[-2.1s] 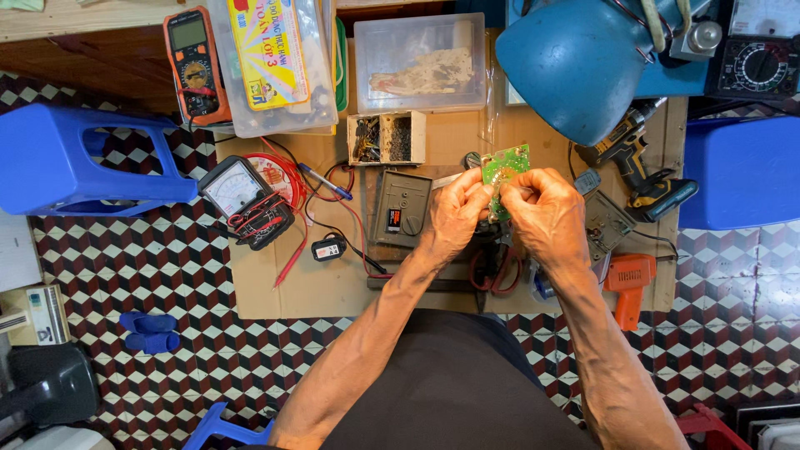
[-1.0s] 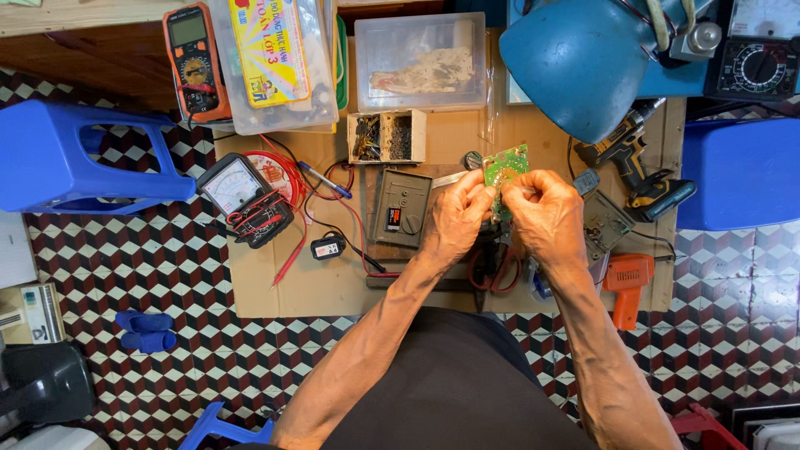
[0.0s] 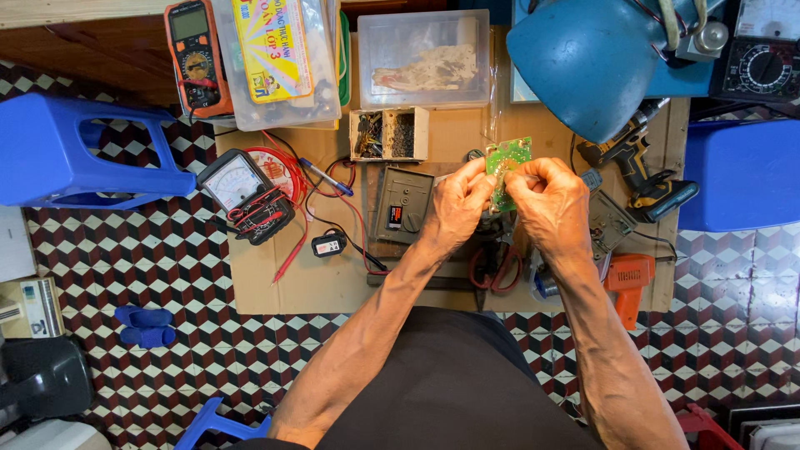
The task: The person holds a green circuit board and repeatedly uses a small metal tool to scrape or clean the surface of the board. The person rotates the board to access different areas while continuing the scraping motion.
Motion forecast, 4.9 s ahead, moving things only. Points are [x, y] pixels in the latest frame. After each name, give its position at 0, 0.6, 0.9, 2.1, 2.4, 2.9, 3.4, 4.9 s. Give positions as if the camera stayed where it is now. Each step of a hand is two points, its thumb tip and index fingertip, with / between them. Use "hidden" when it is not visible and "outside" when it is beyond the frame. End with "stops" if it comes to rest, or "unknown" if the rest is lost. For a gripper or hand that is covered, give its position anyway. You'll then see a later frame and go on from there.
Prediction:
green circuit board: [506, 172] [501, 171] [499, 171] [498, 171] [498, 171] [492, 180] [521, 265] [477, 193]
small metal scraping blade: [509, 176] [501, 172] [497, 176] [500, 174] [500, 176] [543, 167] hidden [486, 187]
left hand: [492, 180]/[500, 165] [485, 175]/[498, 157] [482, 175]/[492, 155] [487, 181]/[491, 172] [487, 181]/[491, 170] [469, 179]/[476, 156] [474, 248]/[489, 218] [461, 192]/[462, 170]
right hand: [510, 178]/[519, 181] [503, 172]/[513, 176] [501, 175]/[508, 181] [503, 172]/[505, 177] [504, 177]/[505, 182] [548, 169]/[548, 171] [563, 218]/[558, 215] [490, 199]/[492, 186]

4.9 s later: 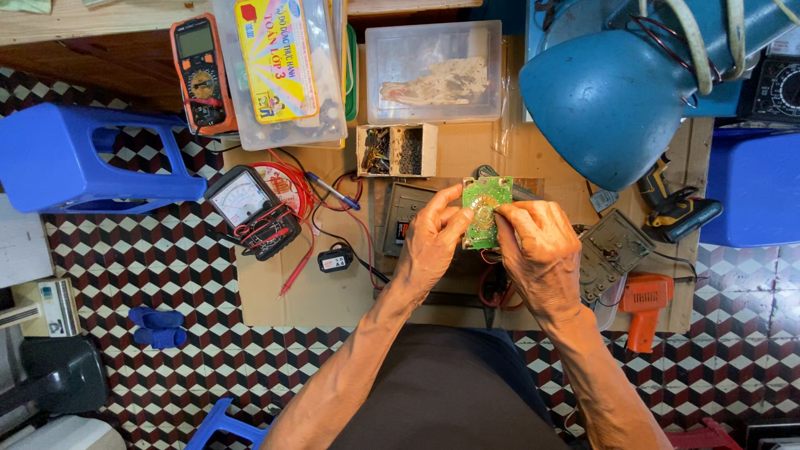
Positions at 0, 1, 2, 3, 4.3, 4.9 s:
small metal scraping blade: [495, 209] [496, 214] [533, 199] [525, 210] stops
left hand: [470, 212]/[471, 187] [483, 212]/[481, 183] [477, 206]/[491, 187] [472, 205]/[478, 193] [488, 208]/[489, 197] [493, 210]/[491, 194]
right hand: [499, 221]/[501, 209] [503, 232]/[502, 215] [539, 209]/[541, 204] [541, 215]/[537, 209] [510, 211]/[516, 209] [514, 213]/[520, 211]

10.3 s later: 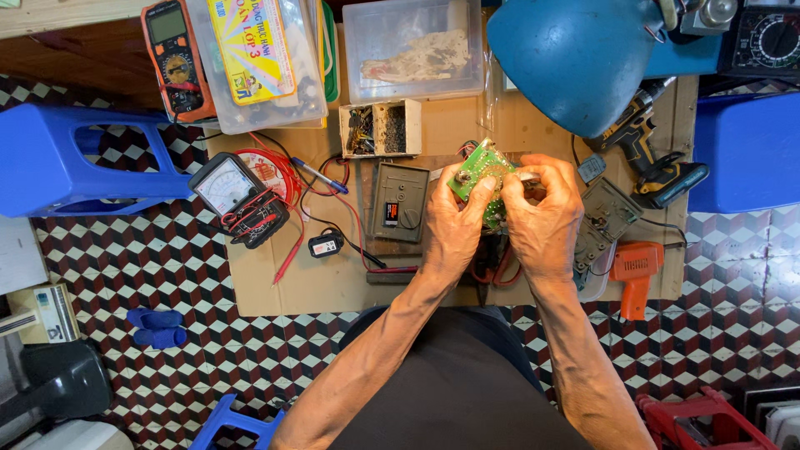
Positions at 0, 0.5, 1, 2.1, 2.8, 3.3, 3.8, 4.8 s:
small metal scraping blade: [522, 176] [524, 175] [527, 175] [524, 177] [524, 168] [523, 170] [538, 169] [528, 174]
right hand: [511, 179]/[519, 176] [509, 178]/[519, 176] [515, 177]/[523, 173] [509, 179]/[519, 172] [509, 174]/[518, 171] [507, 172]/[513, 169] [524, 168]/[525, 165] [511, 179]/[534, 163]

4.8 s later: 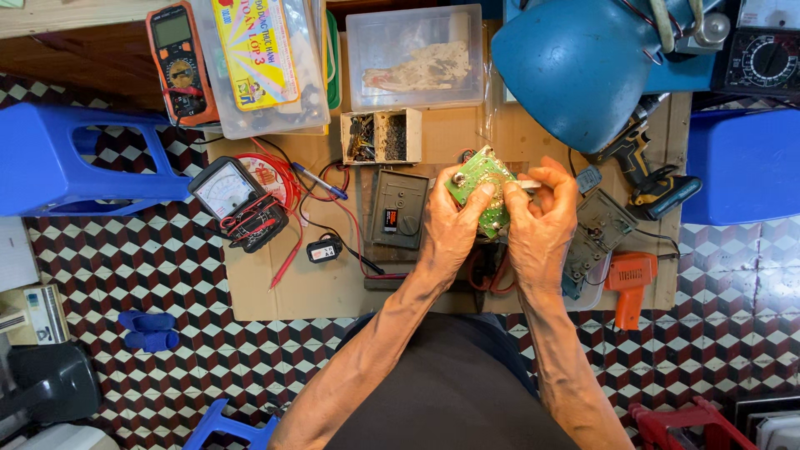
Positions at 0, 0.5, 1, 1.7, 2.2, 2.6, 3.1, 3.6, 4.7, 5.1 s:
right hand: [510, 189]/[532, 173] [511, 189]/[540, 167] [518, 182]/[518, 175] [522, 183]/[524, 178] [509, 194]/[515, 189] stops

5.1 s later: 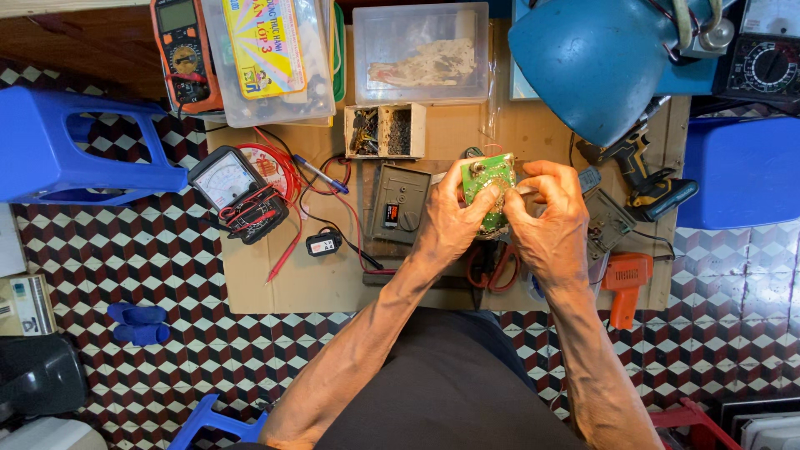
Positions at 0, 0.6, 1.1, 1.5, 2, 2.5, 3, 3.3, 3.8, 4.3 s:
green circuit board: [490, 194] [491, 191] [488, 192] [487, 192] [482, 180] [485, 178] [484, 183] [485, 182] stops
small metal scraping blade: [522, 190] [522, 185] [521, 186] [521, 181] [534, 176] [530, 177] [523, 171] stops
left hand: [496, 188]/[490, 165] [495, 186]/[492, 164] [494, 187]/[491, 163] [493, 187]/[487, 163] [485, 172]/[486, 154] [489, 175]/[485, 153] [491, 178]/[483, 156] [492, 177]/[485, 155] [492, 175]/[486, 152] [493, 173]/[486, 148]
right hand: [511, 193]/[522, 187] [511, 188]/[519, 183] [510, 190]/[518, 185] [512, 185]/[521, 181] [521, 178]/[523, 178] [512, 179]/[521, 176] stops

